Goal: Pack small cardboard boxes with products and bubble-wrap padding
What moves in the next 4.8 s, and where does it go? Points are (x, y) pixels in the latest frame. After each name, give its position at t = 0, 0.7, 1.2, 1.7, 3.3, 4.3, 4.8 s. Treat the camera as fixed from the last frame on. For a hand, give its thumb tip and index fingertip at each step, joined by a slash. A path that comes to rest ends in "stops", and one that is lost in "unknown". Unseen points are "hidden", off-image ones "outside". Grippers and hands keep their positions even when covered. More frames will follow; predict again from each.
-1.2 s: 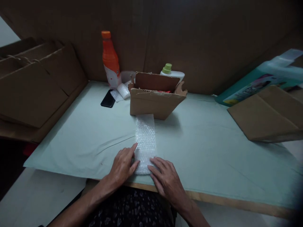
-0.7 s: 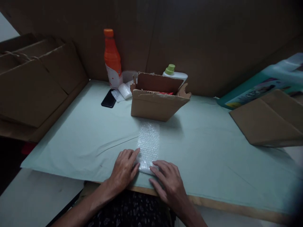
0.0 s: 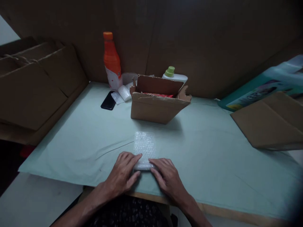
cardboard box with red snack packets: (158, 101) (158, 101) (158, 101) (153, 117) (179, 132) (183, 139) (185, 142)
bubble wrap sheet: (144, 153) (141, 164) (166, 163) (201, 118) (154, 132) (160, 144) (163, 150)
left hand: (138, 169)/(142, 154) (138, 162)/(131, 144) (138, 107)/(143, 91) (127, 127)/(136, 125) (151, 149)/(149, 132) unknown
right hand: (152, 167)/(147, 162) (150, 166)/(148, 156) (172, 159)/(168, 157) (196, 113)/(190, 108) (191, 147)/(190, 148) unknown

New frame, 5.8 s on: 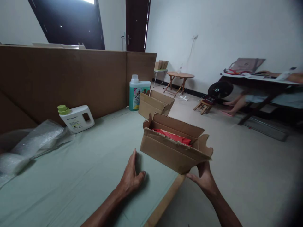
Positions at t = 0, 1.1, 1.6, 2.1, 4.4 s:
cardboard box with red snack packets: (173, 145) (120, 149) stops
curled bubble wrap sheet: (12, 164) (12, 164) (12, 164) (4, 160) outside
left hand: (144, 172)/(135, 150) outside/(106, 204) outside outside/(13, 218) (8, 210)/(3, 178)

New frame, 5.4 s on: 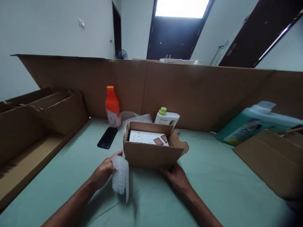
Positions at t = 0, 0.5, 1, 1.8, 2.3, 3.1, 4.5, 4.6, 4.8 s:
cardboard box with white carton: (151, 147) (151, 134) stops
bubble wrap sheet: (124, 180) (135, 151) (137, 212) (163, 194) (163, 188) (159, 199) outside stops
curled bubble wrap sheet: (119, 175) (126, 153) outside (111, 170) (78, 147) (115, 135) (86, 163) (93, 195) outside
left hand: (116, 166)/(121, 161) (122, 149)/(127, 146) (113, 200)/(116, 199) (110, 172)/(108, 158) (83, 144)/(78, 132) outside (80, 160)/(80, 161) (84, 184)/(89, 181) (94, 223)/(109, 206)
right hand: (160, 166)/(163, 158) (165, 150)/(167, 143) (139, 206)/(134, 165) (164, 190)/(166, 191) (174, 183)/(171, 177) (176, 183)/(169, 176) unknown

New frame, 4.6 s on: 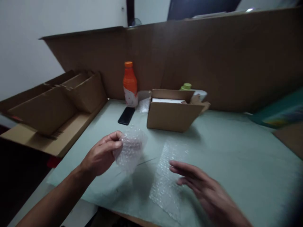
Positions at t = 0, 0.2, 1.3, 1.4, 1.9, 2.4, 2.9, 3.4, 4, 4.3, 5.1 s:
bubble wrap sheet: (170, 178) (170, 178) (170, 178) (170, 178) (186, 174) (189, 167) (192, 178) (193, 188) (184, 168) (188, 179) (180, 172)
curled bubble wrap sheet: (130, 149) (152, 175) (169, 193) (169, 194) (169, 190) (170, 182) (168, 180) (168, 167) (167, 162) (164, 173) (165, 174)
left hand: (123, 140)/(125, 140) (137, 162)/(145, 156) (158, 195)/(164, 197) (157, 191)/(162, 194) (158, 182)/(162, 176) (159, 171)/(160, 165) (157, 176)/(165, 168) (146, 200)/(163, 172) (158, 175)/(159, 159) (157, 189)/(167, 179) (157, 169)/(158, 158)
right hand: (188, 190)/(172, 170) (188, 200)/(163, 182) (181, 182)/(185, 180) (181, 181)/(182, 176) (184, 172)/(186, 160) (173, 157)/(171, 150) (179, 172)/(173, 163) (176, 189)/(170, 186) (177, 194)/(168, 185) (176, 192)/(169, 185) (173, 189)/(168, 178)

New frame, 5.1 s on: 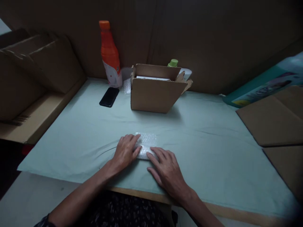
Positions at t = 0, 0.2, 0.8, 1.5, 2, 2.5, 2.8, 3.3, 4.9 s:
cardboard box with white carton: (156, 90) (156, 90) (156, 90) (154, 114) (148, 118) (146, 119) (145, 118) (145, 118) (147, 120)
bubble wrap sheet: (146, 147) (149, 140) (164, 156) (170, 129) (175, 108) (175, 115) (174, 114) (173, 116) (182, 124)
curled bubble wrap sheet: (146, 149) (149, 140) (163, 156) (170, 129) (175, 108) (176, 115) (174, 114) (173, 116) (181, 124)
left hand: (138, 146)/(140, 136) (136, 144)/(129, 131) (152, 153)/(154, 127) (128, 121)/(134, 124) (125, 129)/(131, 132) (125, 129)/(130, 131) (125, 129)/(130, 131) (123, 127)/(130, 120) unknown
right hand: (151, 161)/(147, 153) (152, 145)/(150, 138) (162, 157)/(160, 152) unknown

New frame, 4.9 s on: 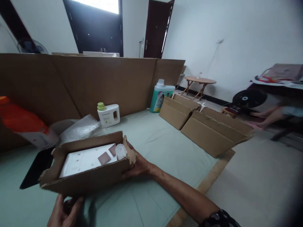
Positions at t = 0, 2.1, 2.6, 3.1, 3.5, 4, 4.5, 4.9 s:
cardboard box with tissue packs: outside outside outside outside (63, 185) (91, 161) (84, 162) (75, 165)
bubble wrap sheet: (80, 129) (80, 129) (80, 129) (80, 129) (80, 129) (78, 127) (116, 120) (147, 165)
right hand: (124, 179)/(125, 138) (76, 199)/(68, 198) unknown

